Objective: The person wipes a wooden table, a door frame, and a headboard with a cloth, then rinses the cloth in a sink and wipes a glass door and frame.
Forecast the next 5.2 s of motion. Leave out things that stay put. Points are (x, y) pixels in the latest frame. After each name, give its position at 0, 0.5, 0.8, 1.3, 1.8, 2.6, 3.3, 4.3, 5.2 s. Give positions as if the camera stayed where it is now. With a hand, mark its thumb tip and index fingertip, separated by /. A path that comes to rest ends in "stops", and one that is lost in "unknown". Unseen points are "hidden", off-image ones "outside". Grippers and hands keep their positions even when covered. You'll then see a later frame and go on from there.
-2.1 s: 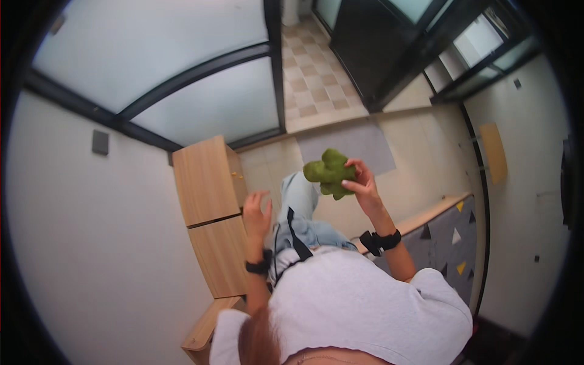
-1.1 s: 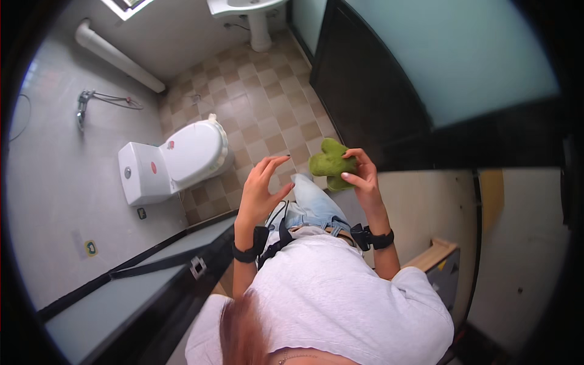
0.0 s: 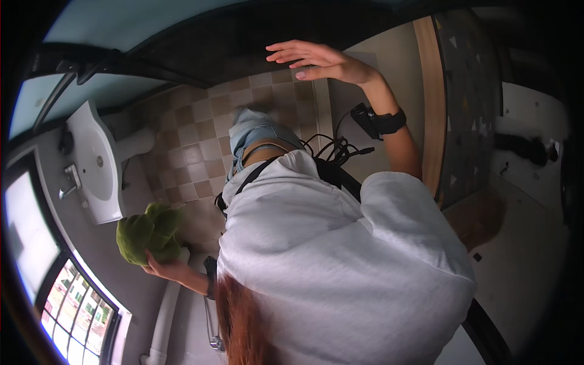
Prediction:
green cloth: (149, 235) (134, 230) (158, 235) (118, 228) (103, 180) (99, 166) (97, 172) (100, 173) hidden
chrome faucet handle: (70, 171) (70, 171) (70, 171) (70, 171) (77, 175) (52, 195) stops
left hand: (145, 250)/(136, 242) (138, 249)/(126, 249) (155, 250)/(149, 251) (112, 233)/(111, 233) (96, 185)/(100, 179) (92, 178)/(91, 165) (92, 182)/(96, 179) (92, 176)/(92, 182) (98, 176)/(100, 178)
right hand: (301, 78)/(271, 48) (192, 126)/(167, 120) (155, 149)/(142, 154) (90, 150)/(94, 157) (81, 164)/(85, 164) (88, 157)/(100, 157) (87, 171)/(90, 173) (102, 168)/(101, 178) (103, 174)/(107, 177)

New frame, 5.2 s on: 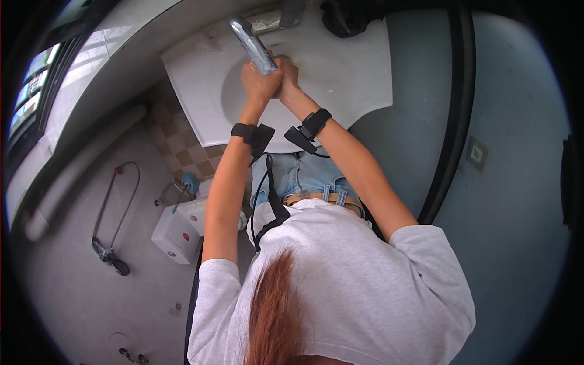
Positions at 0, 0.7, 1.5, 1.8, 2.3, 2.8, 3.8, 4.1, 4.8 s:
left hand: (277, 57)/(272, 57) (267, 50)/(262, 50) (271, 55)/(258, 52) (249, 63)/(249, 59) (252, 59)/(266, 50) (253, 58)/(262, 48) (285, 53)/(273, 50) (279, 55)/(273, 55) (269, 54)/(271, 53)
right hand: (276, 55)/(269, 60) (295, 52)/(289, 50) (285, 66)/(303, 48) (297, 65)/(306, 45) (282, 54)/(274, 58) (312, 46)/(294, 44) (281, 54)/(268, 55) (281, 52)/(271, 61) (293, 57)/(287, 49)

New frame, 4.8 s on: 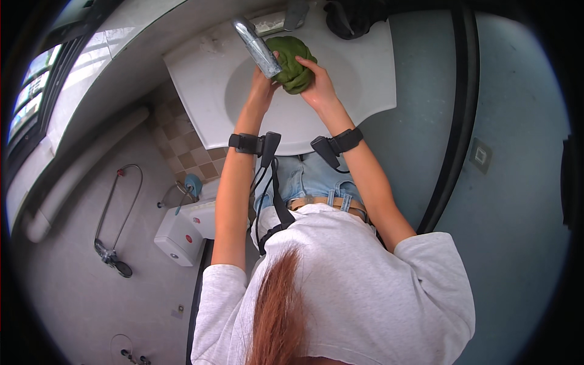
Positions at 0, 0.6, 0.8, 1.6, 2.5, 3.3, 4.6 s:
green cloth: (291, 64) (287, 71) (274, 79) (274, 69) (282, 67) (271, 84) (274, 91)
left hand: (276, 53)/(277, 52) (255, 52)/(268, 46) (253, 60)/(267, 51) (245, 69)/(249, 59) (296, 62)/(285, 53) (273, 58)/(245, 52) (262, 70)/(267, 65)
right hand: (300, 56)/(293, 49) (304, 66)/(298, 60) (298, 64)/(285, 64) (288, 43)/(270, 44) (276, 47)/(262, 54) (284, 47)/(266, 60) (296, 48)/(301, 37)

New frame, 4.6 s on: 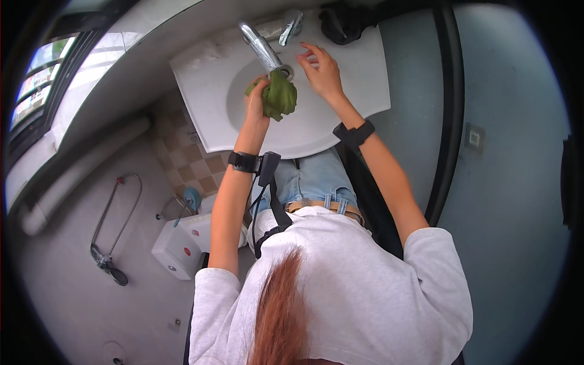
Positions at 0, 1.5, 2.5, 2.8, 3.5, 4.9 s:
green cloth: (276, 95) (371, 91) (310, 96) (301, 90) (317, 50) (312, 57)
left hand: (266, 74)/(270, 70) (357, 112)/(355, 65) (290, 126)/(303, 104) (317, 99)/(287, 67) (302, 53)/(304, 41) (291, 46)/(331, 27)
right hand: (298, 54)/(302, 45) (375, 92)/(386, 67) (321, 80)/(298, 81) (316, 79)/(288, 78) (323, 68)/(327, 58) (303, 93)/(306, 75)

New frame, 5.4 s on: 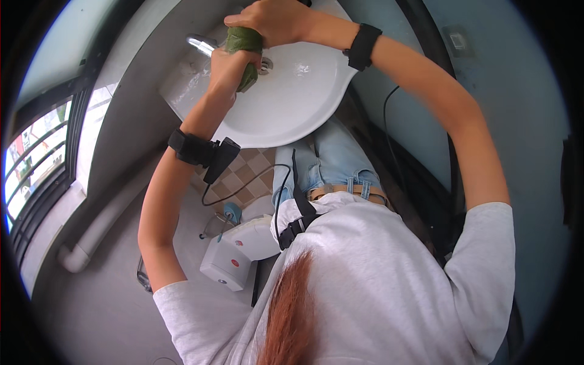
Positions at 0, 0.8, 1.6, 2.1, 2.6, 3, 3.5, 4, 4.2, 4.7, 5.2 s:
green cloth: (245, 50) (346, 89) (376, 276) (395, 294) (416, 293) (432, 293) (457, 283) (475, 275) (483, 266) (498, 265) (494, 268)
left hand: (257, 57)/(255, 52) (332, 110)/(345, 87) (378, 275)/(384, 273) (404, 292)/(406, 296) (418, 289)/(422, 290) (432, 291)/(435, 291) (464, 279)/(466, 276) (478, 272)/(481, 271) (487, 264)/(490, 264) (495, 267)/(496, 267) (492, 260)/(493, 258)
right hand: (244, 32)/(239, 23) (335, 104)/(355, 88) (367, 283)/(371, 276) (386, 299)/(387, 292) (412, 298)/(415, 297) (428, 299)/(429, 298) (454, 292)/(456, 287) (473, 278)/(473, 277) (477, 270)/(478, 268) (493, 266)/(498, 266) (494, 275)/(494, 276)

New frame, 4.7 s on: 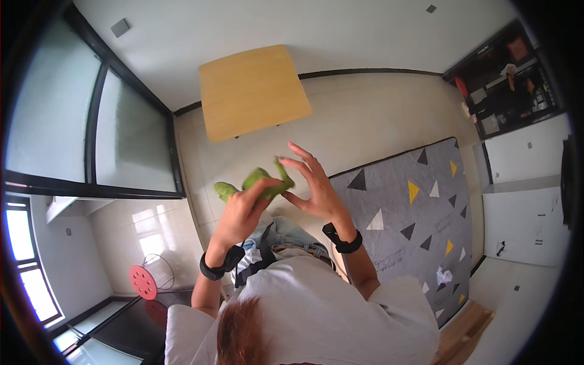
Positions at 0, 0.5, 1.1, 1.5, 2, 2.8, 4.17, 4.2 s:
green cloth: (258, 184) (351, 128) (332, 73) (312, 50) (296, 52) (274, 51) (274, 108) (272, 108)
left hand: (267, 198)/(276, 180) (322, 144)/(322, 135) (264, 80)/(268, 73) (239, 68)/(243, 64) (231, 85)/(232, 79) (236, 72)/(236, 70) (249, 128)/(246, 134) (248, 126)/(245, 132)
right hand: (290, 186)/(286, 157) (380, 121)/(385, 119) (391, 80)/(398, 71) (369, 51)/(366, 46) (345, 46)/(342, 45) (321, 52)/(318, 50) (304, 108)/(308, 109) (304, 107)/(307, 108)

